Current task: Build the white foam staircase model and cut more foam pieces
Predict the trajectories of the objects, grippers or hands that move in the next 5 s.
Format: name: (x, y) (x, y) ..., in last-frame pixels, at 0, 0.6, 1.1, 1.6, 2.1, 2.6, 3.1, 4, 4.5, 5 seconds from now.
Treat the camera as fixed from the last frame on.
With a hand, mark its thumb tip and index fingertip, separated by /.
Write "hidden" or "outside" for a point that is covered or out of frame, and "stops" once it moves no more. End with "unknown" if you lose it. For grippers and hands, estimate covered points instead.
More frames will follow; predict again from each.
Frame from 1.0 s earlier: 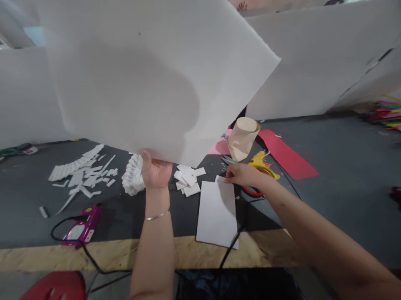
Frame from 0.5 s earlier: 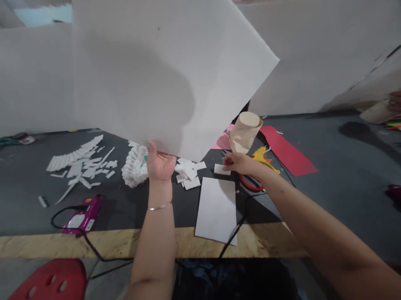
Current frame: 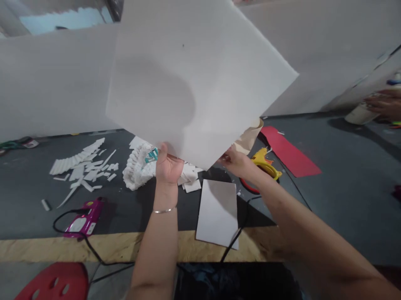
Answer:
large white foam sheet: (191, 75) (230, 109) (230, 111) (230, 111) (232, 116) (240, 123) (247, 121) (271, 115) stops
red and yellow scissors: (249, 183) (249, 183) (256, 180) (270, 171) (290, 158) (292, 157) (296, 155) (310, 151) stops
white foam staircase model: (140, 165) (140, 165) (140, 165) (140, 165) (140, 165) (140, 165) (154, 161) hidden hidden hidden
left hand: (163, 142)/(164, 131) (200, 151)/(201, 137) (199, 153)/(209, 143) (205, 151)/(209, 144) (221, 162)/(219, 160) (145, 167)/(126, 151) (136, 162)/(122, 145) unknown
right hand: (225, 163)/(222, 160) (259, 179)/(257, 176) (252, 173)/(254, 166) unknown

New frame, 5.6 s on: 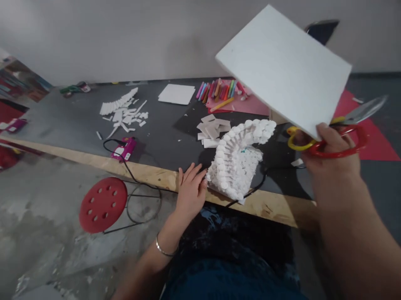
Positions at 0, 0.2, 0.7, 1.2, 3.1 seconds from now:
large white foam sheet: (285, 68) (278, 77) (311, 77) (310, 74) (301, 54)
red and yellow scissors: (335, 129) (333, 142) (350, 148) (326, 151) (350, 125)
white foam staircase model: (237, 158) (237, 158) (236, 155) (236, 153) (213, 133)
left hand: (203, 179)/(208, 171) (204, 176)/(210, 166) (221, 180)/(213, 157) (231, 180)/(214, 157) (197, 130)/(187, 112)
right hand: (312, 130)/(326, 126) (310, 144)/(323, 138) (325, 138)/(346, 136) (312, 142)/(330, 139) (316, 123)/(330, 114)

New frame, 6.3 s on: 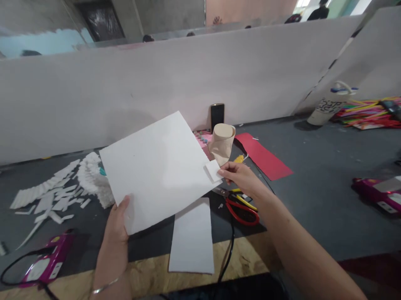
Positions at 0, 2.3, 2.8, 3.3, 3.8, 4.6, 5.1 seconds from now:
large white foam sheet: (158, 171) hidden (152, 146) (165, 152) (164, 152) (154, 150) (153, 151)
small white foam rectangle: (214, 171) (210, 175) (204, 178) stops
right hand: (218, 171)/(222, 174) (213, 176)/(211, 176) (208, 180)/(207, 175) (206, 193)/(202, 167) (206, 192)/(202, 169) (209, 182)/(210, 181) (209, 179)/(211, 180)

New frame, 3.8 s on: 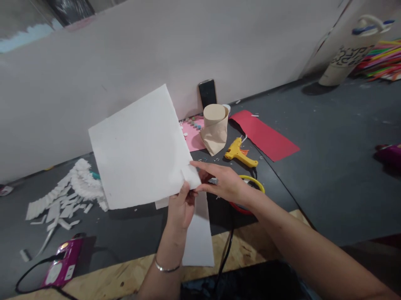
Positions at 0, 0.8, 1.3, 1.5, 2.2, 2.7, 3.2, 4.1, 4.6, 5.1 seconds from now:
large white foam sheet: (143, 152) (129, 153) (129, 155) (127, 155) (142, 156) (139, 177) (133, 172) (102, 185) (112, 185) (108, 185)
small white foam rectangle: (191, 177) (194, 176) (193, 175) (191, 175) (196, 172) (194, 175) (192, 177) (200, 168) stops
red and yellow scissors: (247, 189) (247, 189) (247, 189) (247, 189) (247, 189) (247, 189) (247, 189) (228, 188) (239, 184) (234, 228)
left hand: (189, 181)/(185, 175) (191, 182)/(190, 179) (192, 183)/(191, 183) (192, 183)/(191, 183) (193, 183)/(193, 181) (195, 185)/(195, 195) (194, 186)/(193, 193) (179, 186)/(180, 191) (179, 186)/(183, 192) (181, 186)/(185, 193)
right hand: (197, 189)/(189, 164) (198, 177)/(201, 176) (198, 175)/(201, 174) (197, 175)/(200, 174) (199, 172)/(203, 171) (199, 173)/(203, 175) (197, 176)/(201, 175) (233, 191)/(229, 182) (250, 193)/(237, 178) (226, 251)/(220, 223)

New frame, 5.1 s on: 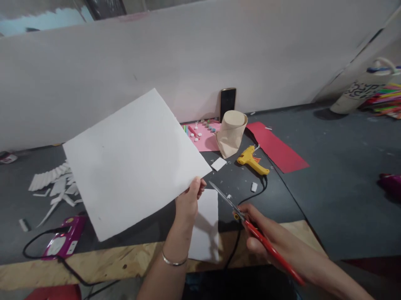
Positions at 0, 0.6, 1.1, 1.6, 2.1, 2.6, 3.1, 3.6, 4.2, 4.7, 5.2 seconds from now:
large white foam sheet: (133, 163) (135, 162) (146, 163) (156, 163) (144, 164) (145, 166) (146, 167) (147, 167) (149, 168) stops
red and yellow scissors: (246, 223) (237, 217) (235, 214) (236, 216) (234, 219) (233, 224) (233, 223) (233, 223) (231, 218) (229, 217) (227, 217)
right hand: (242, 240)/(233, 217) (227, 230)/(225, 213) (229, 230)/(223, 210) (226, 227)/(224, 213) (223, 231)/(225, 221) (223, 234)/(225, 226) (222, 231)/(225, 227) (222, 230)/(222, 222) (221, 226)/(218, 222) (220, 225)/(215, 214) (218, 222)/(215, 220)

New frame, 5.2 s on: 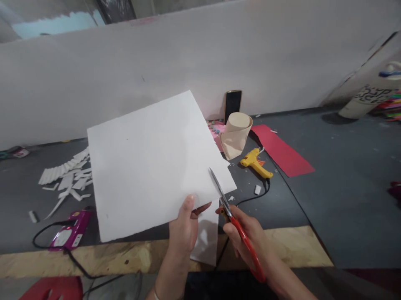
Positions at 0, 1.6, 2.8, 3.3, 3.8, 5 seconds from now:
large white foam sheet: (157, 167) (151, 173) (152, 168) (133, 151) (143, 156) (159, 179)
red and yellow scissors: (231, 217) hidden (230, 225) (244, 232) (245, 227) (231, 211)
left hand: (192, 193)/(184, 181) (194, 201)/(187, 187) (183, 191)/(175, 183) (175, 187)/(161, 172) (175, 190)/(164, 177) (191, 197)/(185, 187)

